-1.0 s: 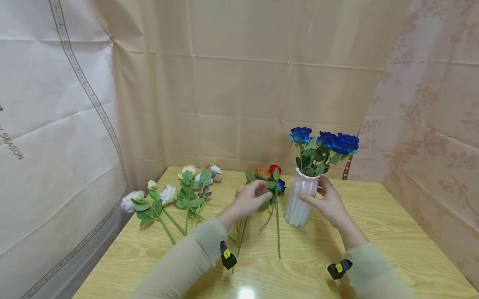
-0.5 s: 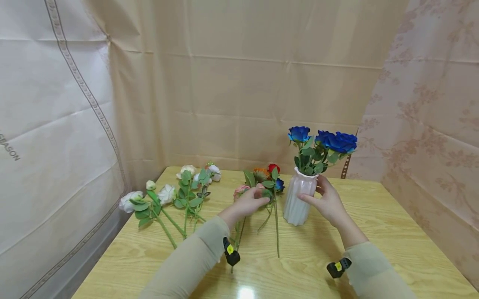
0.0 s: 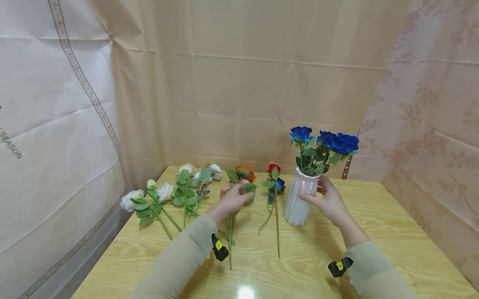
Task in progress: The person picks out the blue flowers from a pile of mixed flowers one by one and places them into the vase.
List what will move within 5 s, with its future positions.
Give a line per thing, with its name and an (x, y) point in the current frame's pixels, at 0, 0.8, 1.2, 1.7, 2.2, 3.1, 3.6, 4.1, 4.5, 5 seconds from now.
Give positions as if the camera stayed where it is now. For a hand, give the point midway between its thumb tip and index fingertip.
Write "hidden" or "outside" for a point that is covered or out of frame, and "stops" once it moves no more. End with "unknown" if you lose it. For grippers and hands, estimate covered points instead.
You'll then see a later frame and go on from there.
left hand: (250, 189) (247, 185) (263, 189) (280, 201) (284, 215) (270, 203) (252, 198) (250, 194) (256, 183) (268, 185)

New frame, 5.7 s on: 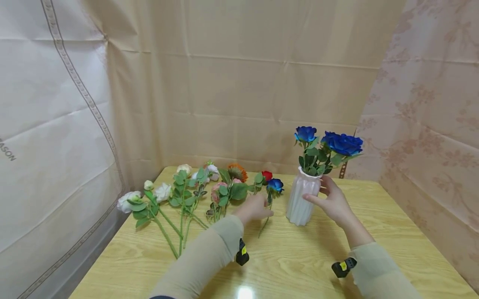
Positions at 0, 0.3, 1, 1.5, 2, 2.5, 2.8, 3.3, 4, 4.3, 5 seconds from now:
blue rose: (275, 186) (275, 186) (277, 186) (276, 186) (275, 185) (274, 182) (272, 177) (274, 170) (259, 143) (254, 141) (250, 142)
left hand: (270, 212) (268, 218) (262, 214) (258, 213) (256, 209) (254, 208) (253, 206) (258, 199) (253, 188) (247, 190) (243, 193)

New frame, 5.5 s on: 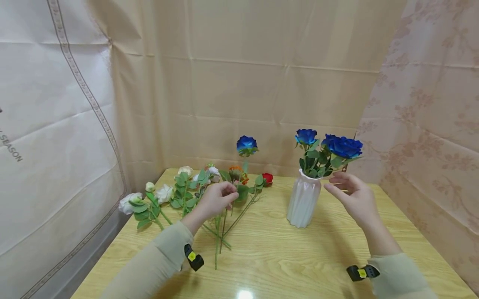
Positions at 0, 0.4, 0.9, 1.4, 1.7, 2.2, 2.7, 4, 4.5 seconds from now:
blue rose: (247, 145) (252, 148) (258, 150) (269, 153) (278, 155) (277, 155) (276, 156) (278, 157) (289, 150)
left hand: (239, 194) (240, 197) (245, 200) (255, 203) (262, 205) (268, 209) (272, 213) (264, 211) (254, 205)
right hand: (330, 179) (317, 186) (296, 188) (278, 191) (274, 191) (273, 192) (274, 193) (279, 192) (288, 185)

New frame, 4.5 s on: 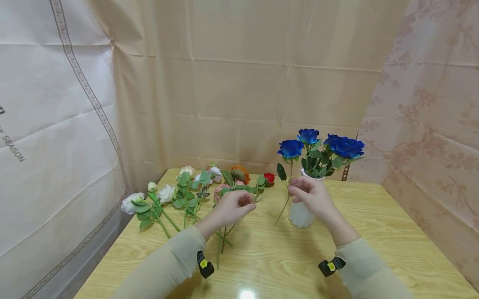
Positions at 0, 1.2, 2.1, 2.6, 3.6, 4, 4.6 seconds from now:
blue rose: (290, 149) (322, 113) (335, 97) (333, 99) (317, 128) (317, 136) (304, 161)
left hand: (256, 205) (266, 180) (281, 166) (286, 165) (287, 180) (287, 187) (284, 187)
right hand: (289, 186) (318, 154) (329, 137) (328, 137) (317, 162) stops

